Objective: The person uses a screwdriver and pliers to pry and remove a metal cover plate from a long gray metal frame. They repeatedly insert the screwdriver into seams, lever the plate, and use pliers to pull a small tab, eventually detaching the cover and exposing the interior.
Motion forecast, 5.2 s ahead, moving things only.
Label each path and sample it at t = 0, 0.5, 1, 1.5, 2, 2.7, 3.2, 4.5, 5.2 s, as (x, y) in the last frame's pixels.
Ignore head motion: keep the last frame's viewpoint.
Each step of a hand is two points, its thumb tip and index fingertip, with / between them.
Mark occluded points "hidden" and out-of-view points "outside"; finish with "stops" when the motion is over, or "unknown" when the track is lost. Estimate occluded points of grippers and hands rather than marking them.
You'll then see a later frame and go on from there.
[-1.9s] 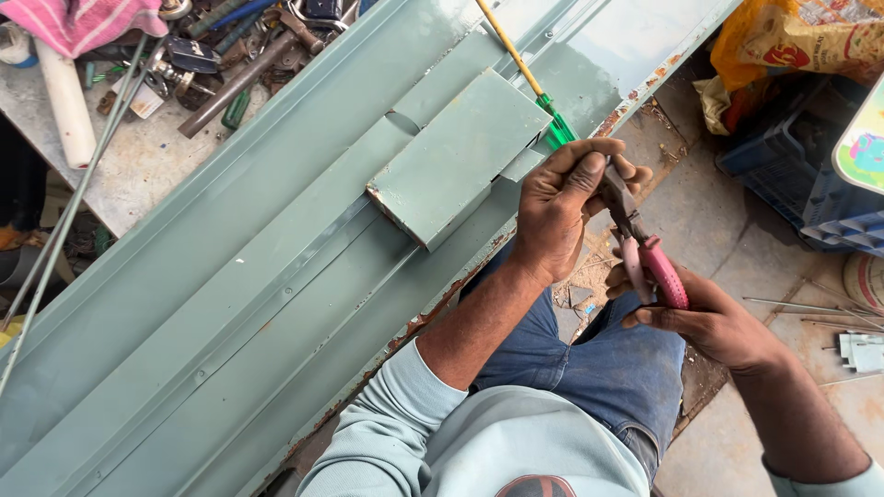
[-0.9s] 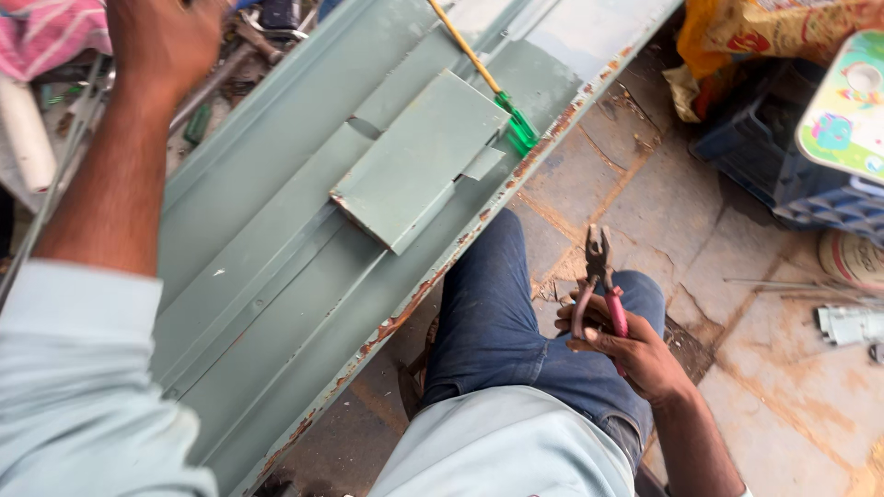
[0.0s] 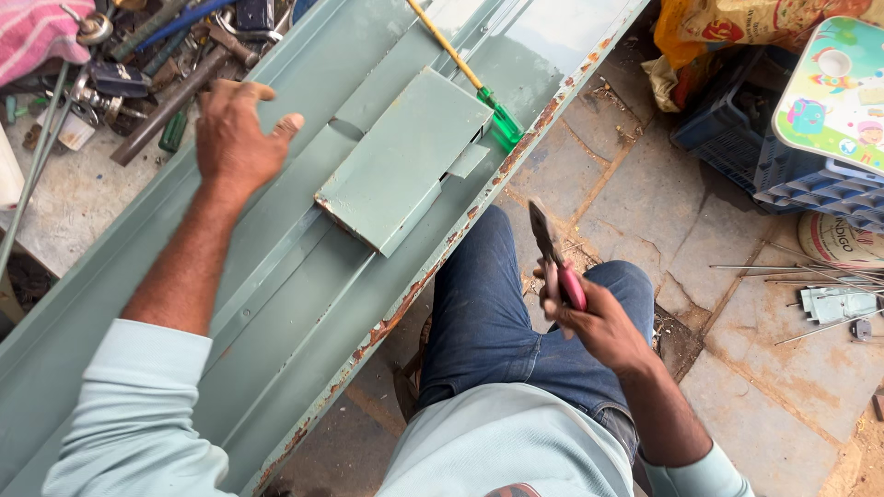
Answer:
pink-handled pliers: (555, 260) (452, 24) (197, 9) (188, 59) (175, 64) stops
green-handled screwdriver with yellow shaft: (468, 73) (468, 73) (464, 67) (489, 59) (552, 109) (501, 151) (448, 190) (434, 230) (423, 228)
long gray metal frame panel: (297, 228) (297, 228) (297, 228) (297, 228) (284, 200) (285, 203) (294, 192) (282, 249) (302, 254)
left hand: (307, 124)/(272, 94) (427, 101)/(420, 95) (223, 45)/(185, 23) (200, 73)/(142, 60) (292, 101)/(270, 97) (247, 90)/(225, 83) (212, 67)/(187, 63) (257, 64)/(235, 56) (86, 219)/outside
right hand: (541, 304)/(536, 279) (451, 90)/(481, 68) (505, 98)/(516, 84) (514, 79)/(510, 79) (529, 161)/(535, 166) (488, 216)/(487, 203) (453, 252)/(455, 250) (460, 284)/(460, 273) (454, 284)/(457, 271)

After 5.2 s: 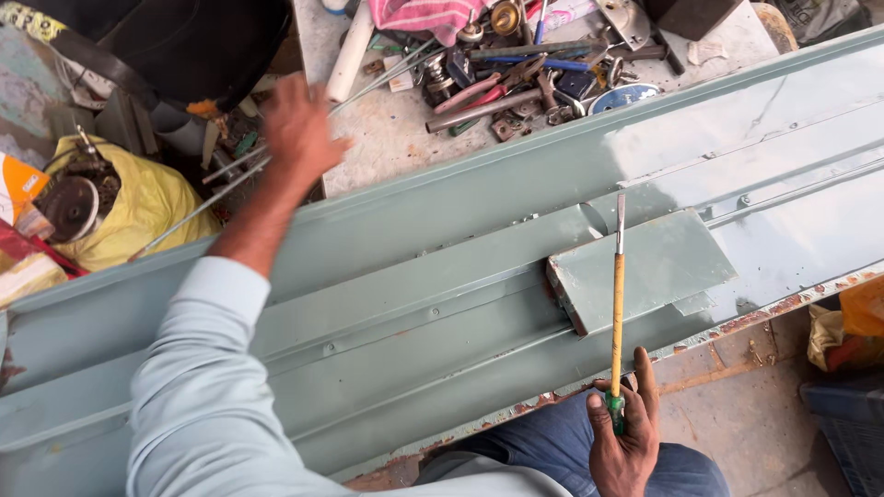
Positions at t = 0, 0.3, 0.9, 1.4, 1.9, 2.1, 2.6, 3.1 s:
green-handled screwdriver with yellow shaft: (617, 338) (601, 352) (595, 364) (600, 360) (614, 343) (611, 329) (596, 316) (625, 348)
long gray metal frame panel: (497, 283) (496, 288) (495, 296) (484, 281) (493, 234) (508, 217) (495, 202) (483, 205)
pair of long thin gray metal rods: (268, 156) (278, 134) (219, 67) (245, 47) hidden hidden hidden hidden
left hand: (352, 145)/(318, 91) (281, 159)/(260, 141) (248, 97)/(219, 51) (395, 149)/(372, 137) (457, 162)/(440, 151) (457, 131)/(436, 123) (436, 109)/(421, 101) (440, 90)/(424, 81)
right hand: (593, 395)/(598, 385) (581, 403)/(586, 392) (576, 409)/(583, 403) (579, 407)/(587, 397) (591, 404)/(584, 399) (594, 394)/(585, 389) (589, 380)/(594, 346) (627, 411)/(630, 395)

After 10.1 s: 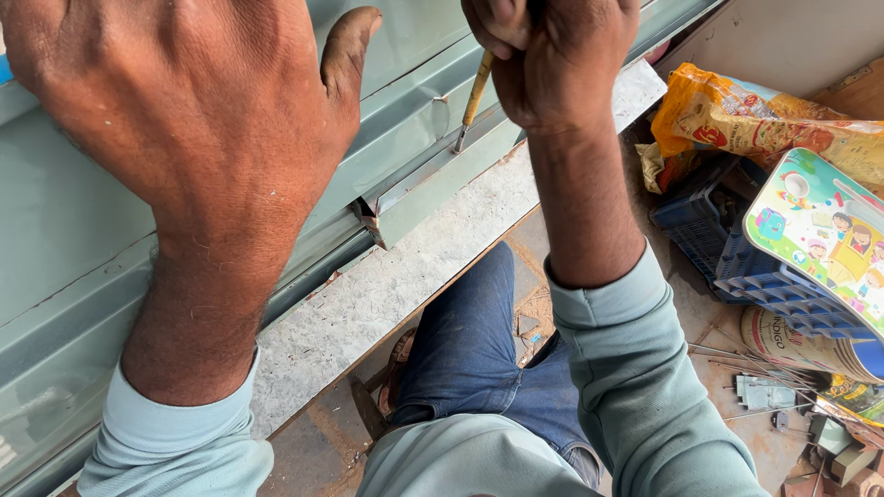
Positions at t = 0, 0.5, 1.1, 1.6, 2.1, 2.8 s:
green-handled screwdriver with yellow shaft: (489, 52) (494, 43) (492, 51) (482, 57) (461, 78) hidden
long gray metal frame panel: (373, 131) (341, 153) (338, 158) (342, 158) (354, 155) (349, 161)
left hand: (323, 87)/outside (305, 73)/outside (307, 74)/outside (312, 74)/outside (314, 66)/outside (311, 65)/outside
right hand: outside/(519, 10) outside/(507, 6) outside/(502, 16) outside/(498, 20) outside/(481, 34) outside/(444, 14)

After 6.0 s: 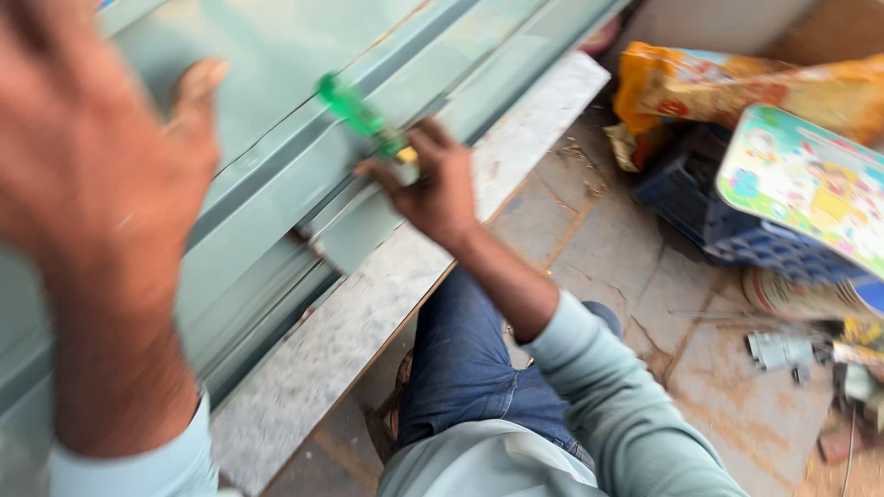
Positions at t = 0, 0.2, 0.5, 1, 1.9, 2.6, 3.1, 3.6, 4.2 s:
green-handled screwdriver with yellow shaft: (401, 152) (399, 149) (392, 146) (375, 158) (385, 175) (384, 175) (376, 182) (387, 173) (428, 182)
long gray metal frame panel: (262, 207) (280, 187) (271, 177) (270, 179) (261, 190) (261, 189) (259, 200) (267, 186) (289, 211)
left hand: (182, 118)/(81, 73) (186, 122)/(94, 98) (190, 124)/(159, 124) (192, 90)/(186, 94) (199, 97)/(178, 96) (211, 105)/(176, 99) (220, 111)/(173, 102) (207, 125)/(120, 114) (221, 126)/(110, 61)
right hand: (352, 169)/(379, 144) (364, 161)/(393, 151) (372, 154)/(397, 154) (376, 166)/(391, 154) (387, 176)/(387, 152) (388, 172)/(391, 152) (379, 179)/(386, 159) (407, 169)/(391, 147) (410, 178)/(393, 158)

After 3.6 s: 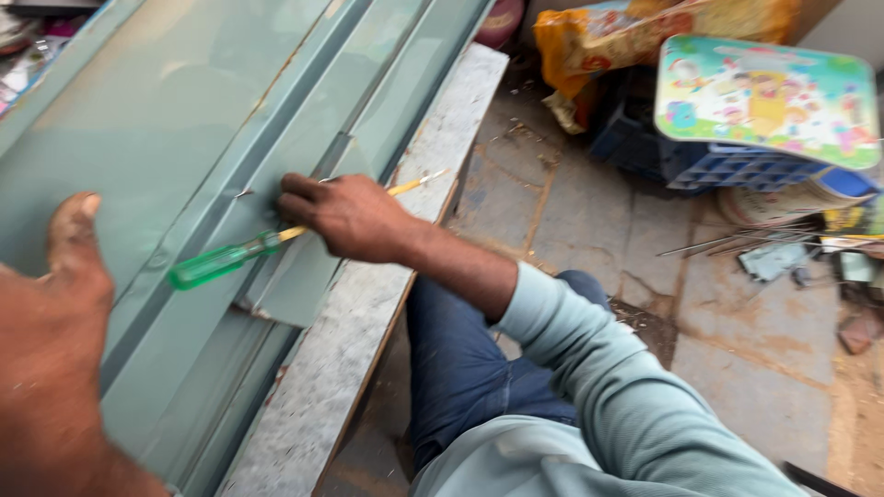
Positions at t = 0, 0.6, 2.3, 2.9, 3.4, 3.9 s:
green-handled screwdriver with yellow shaft: (297, 231) (333, 227) (447, 330) (460, 346) (465, 221) (391, 183)
long gray metal frame panel: (186, 283) (190, 308) hidden hidden (177, 337) (174, 331)
left hand: (103, 251)/(17, 272) (98, 256)/outside unknown
right hand: (315, 219)/(290, 206) (317, 229)/(289, 218) (449, 341)/(446, 337) (463, 348)/(450, 342) (431, 227)/(417, 233) (340, 216)/(363, 183)

